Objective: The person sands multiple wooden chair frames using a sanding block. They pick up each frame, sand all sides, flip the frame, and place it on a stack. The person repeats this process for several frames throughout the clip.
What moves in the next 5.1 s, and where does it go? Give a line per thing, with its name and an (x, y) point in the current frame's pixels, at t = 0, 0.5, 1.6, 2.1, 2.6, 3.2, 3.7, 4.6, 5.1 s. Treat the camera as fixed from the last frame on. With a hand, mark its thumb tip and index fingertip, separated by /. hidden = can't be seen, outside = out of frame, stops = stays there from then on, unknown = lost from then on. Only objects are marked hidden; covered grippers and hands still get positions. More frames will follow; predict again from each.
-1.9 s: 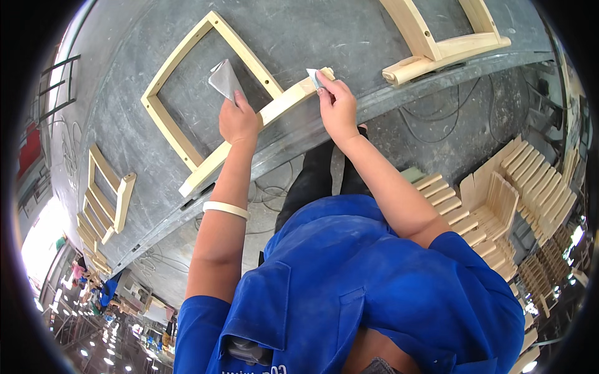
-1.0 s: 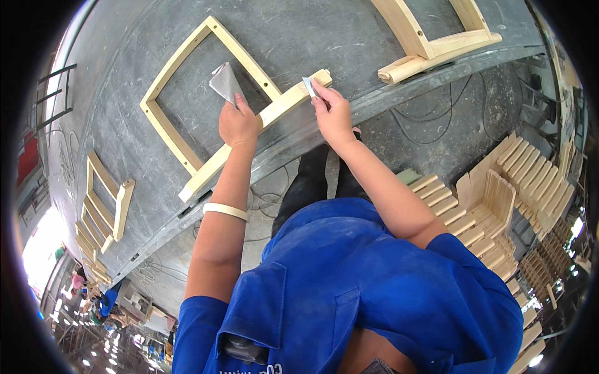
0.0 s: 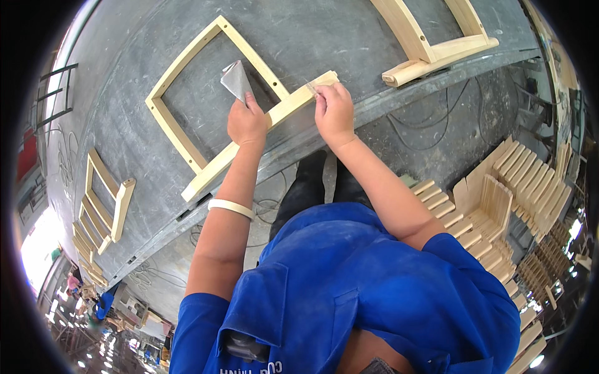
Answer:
light wooden chair side frame: (228, 110) (227, 110) (227, 109) (226, 109) (226, 110) (223, 110) (211, 112) (227, 92) (226, 99)
gray sandpaper pad: (236, 81) (237, 81) (240, 79) (241, 78) (241, 78) (244, 76) (248, 72) (249, 70) (241, 92)
small metal scraper blade: (313, 90) (326, 83) (322, 84) (322, 84) (334, 81) (318, 84) (223, 208) hidden hidden
left hand: (249, 94)/(248, 102) (250, 93)/(249, 102) (252, 92)/(252, 102) (254, 92)/(254, 101) (254, 91)/(254, 101) (257, 90)/(256, 101) (262, 87)/(263, 93) (257, 80)/(254, 85) (244, 87)/(242, 80)
right hand: (320, 95)/(319, 89) (324, 94)/(323, 89) (329, 90)/(332, 90) (332, 92)/(334, 92) (333, 91)/(336, 92) (322, 90)/(322, 84) (230, 207)/(226, 195) (237, 360)/(229, 352) (310, 243)/(320, 150)

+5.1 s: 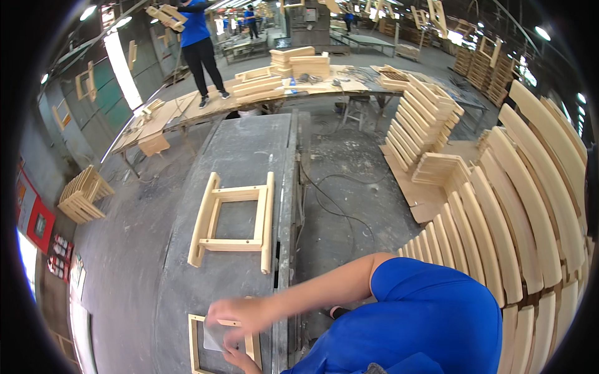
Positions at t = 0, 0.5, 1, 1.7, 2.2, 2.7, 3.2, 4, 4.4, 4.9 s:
gray sandpaper pad: (217, 337) (274, 311) (251, 295) (256, 304) (264, 305) (255, 304) (258, 300) stops
left hand: (228, 339)/(227, 338) (263, 323)/(273, 322) (243, 331)/(245, 335) (238, 344)/(243, 351) (238, 344)/(242, 351) (240, 342)/(247, 348) stops
right hand: (234, 344)/(217, 326) (271, 266)/(261, 305) (256, 299)/(252, 300) (259, 318)/(245, 314) (263, 318)/(249, 316) (263, 315)/(248, 314) (264, 311)/(250, 310) (258, 316)/(246, 312) (259, 311)/(246, 307) (264, 307)/(249, 305)

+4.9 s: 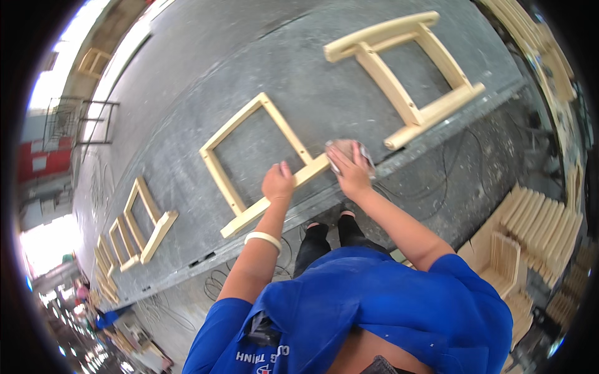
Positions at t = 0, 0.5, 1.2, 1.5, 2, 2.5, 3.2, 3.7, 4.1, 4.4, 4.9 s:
light wooden chair side frame: (264, 164) (264, 159) (263, 153) (255, 165) (248, 165) (264, 174) (244, 177) (207, 162) (204, 161) (245, 159) (247, 166)
gray sandpaper pad: (349, 158) (370, 161) (418, 176) (365, 137) (217, 95) (243, 81) (186, 89) (280, 231) (364, 225) (375, 216) (366, 216)
left hand: (284, 163)/(282, 173) (290, 160)/(285, 169) (277, 184)/(259, 180) (261, 178)/(253, 169) (259, 174)/(257, 168) (283, 184)/(276, 179) (234, 181)/(248, 173) (179, 157)/(198, 142) (166, 188)/(179, 163) (235, 191)/(251, 187) (334, 188)/(332, 167)
right hand: (341, 169)/(332, 152) (358, 171)/(353, 155) (415, 173)/(411, 166) (351, 164)/(343, 125) (202, 123)/(174, 88) (216, 113)/(193, 71) (168, 126)/(146, 100) (277, 249)/(252, 240) (360, 235)/(346, 219) (370, 223)/(365, 206) (366, 227)/(361, 210)

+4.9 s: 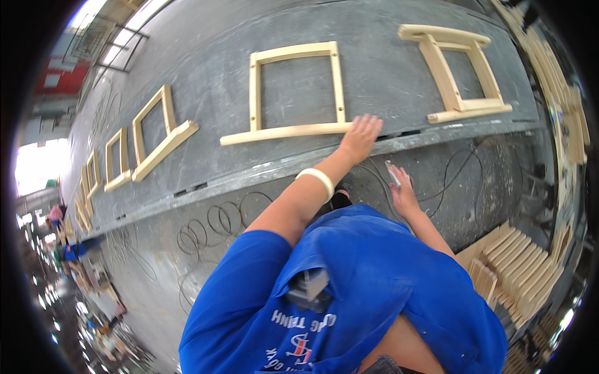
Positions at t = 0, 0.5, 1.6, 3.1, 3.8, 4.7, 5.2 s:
gray sandpaper pad: (394, 176) (380, 135) (259, 137) (400, 136) (408, 135) (246, 80) (241, 46)
left hand: (371, 142)/(377, 121) (285, 145)/(278, 128) (209, 149)/(228, 143) (251, 124)/(242, 122) (254, 105)/(246, 93) (258, 108)/(246, 92) (261, 109)/(253, 94)
right hand: (392, 186)/(391, 168) (374, 148)/(361, 129) (250, 152)/(236, 144) (396, 141)/(397, 121) (401, 136)/(408, 123) (238, 105)/(216, 90) (225, 69)/(213, 46)

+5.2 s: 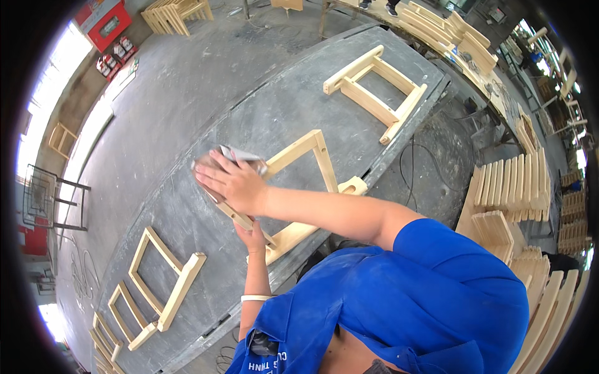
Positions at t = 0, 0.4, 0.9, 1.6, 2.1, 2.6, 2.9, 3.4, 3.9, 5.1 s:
light wooden chair side frame: (281, 192) (277, 193) (279, 191) (421, 111) (402, 80) (384, 88) (380, 91) (391, 81) (506, 80) hidden
gray sandpaper pad: (227, 170) (347, 192) (367, 177) (459, 145) (437, 93) (432, 90) (427, 91) (458, 128) (470, 213) (496, 172)
left hand: (256, 218)/(242, 208) (260, 226)/(247, 225) (273, 223)/(260, 227) (368, 136)/(358, 137) (368, 110)/(358, 107) (375, 112)/(360, 111) (372, 113)/(358, 114) (374, 80)/(362, 69) (510, 97)/(510, 99) (549, 84)/(551, 93)
right hand: (222, 197)/(203, 179) (349, 189)/(344, 185) (368, 165)/(361, 171) (465, 139)/(460, 132) (440, 84)/(435, 88) (434, 80)/(430, 84) (430, 83)/(425, 86) (460, 122)/(457, 125) (472, 204)/(472, 211) (499, 169)/(498, 175)

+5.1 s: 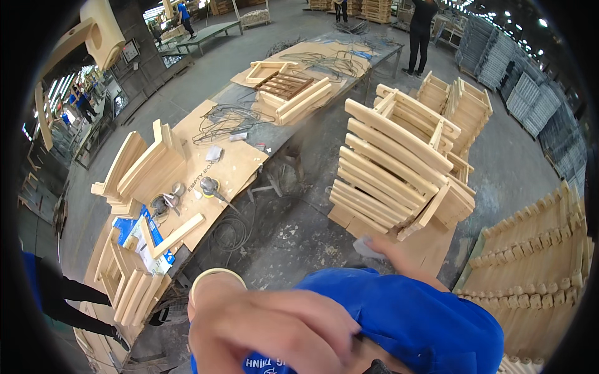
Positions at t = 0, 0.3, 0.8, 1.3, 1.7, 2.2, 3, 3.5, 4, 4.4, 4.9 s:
gray sandpaper pad: (368, 248) (361, 218) (379, 119) (395, 115) (402, 119) (376, 97) (333, 81) (331, 82) (337, 90) (325, 86) (310, 87)
dark brown slatted chair back: (284, 86) (284, 86) (284, 86) (284, 86) (282, 85) (282, 85) (203, 101) (198, 120) (196, 129) (196, 114) (202, 146)
left hand: outside (247, 212)/(249, 199) (264, 176)/(266, 176) (284, 124)/(289, 128) (288, 98)/(287, 106) (297, 95)/(298, 101) (198, 117)/(202, 118) (187, 139)/(192, 142) (183, 148)/(190, 155) (186, 127)/(187, 129) (179, 181)/(181, 180)
right hand: (366, 244)/(371, 238) (359, 212)/(361, 209) (385, 112)/(384, 115) (403, 108)/(402, 110) (410, 106)/(413, 113) (379, 81)/(388, 91) (334, 69)/(338, 74) (331, 72)/(335, 77) (337, 78)/(342, 84) (325, 76)/(330, 80) (310, 78)/(314, 82)

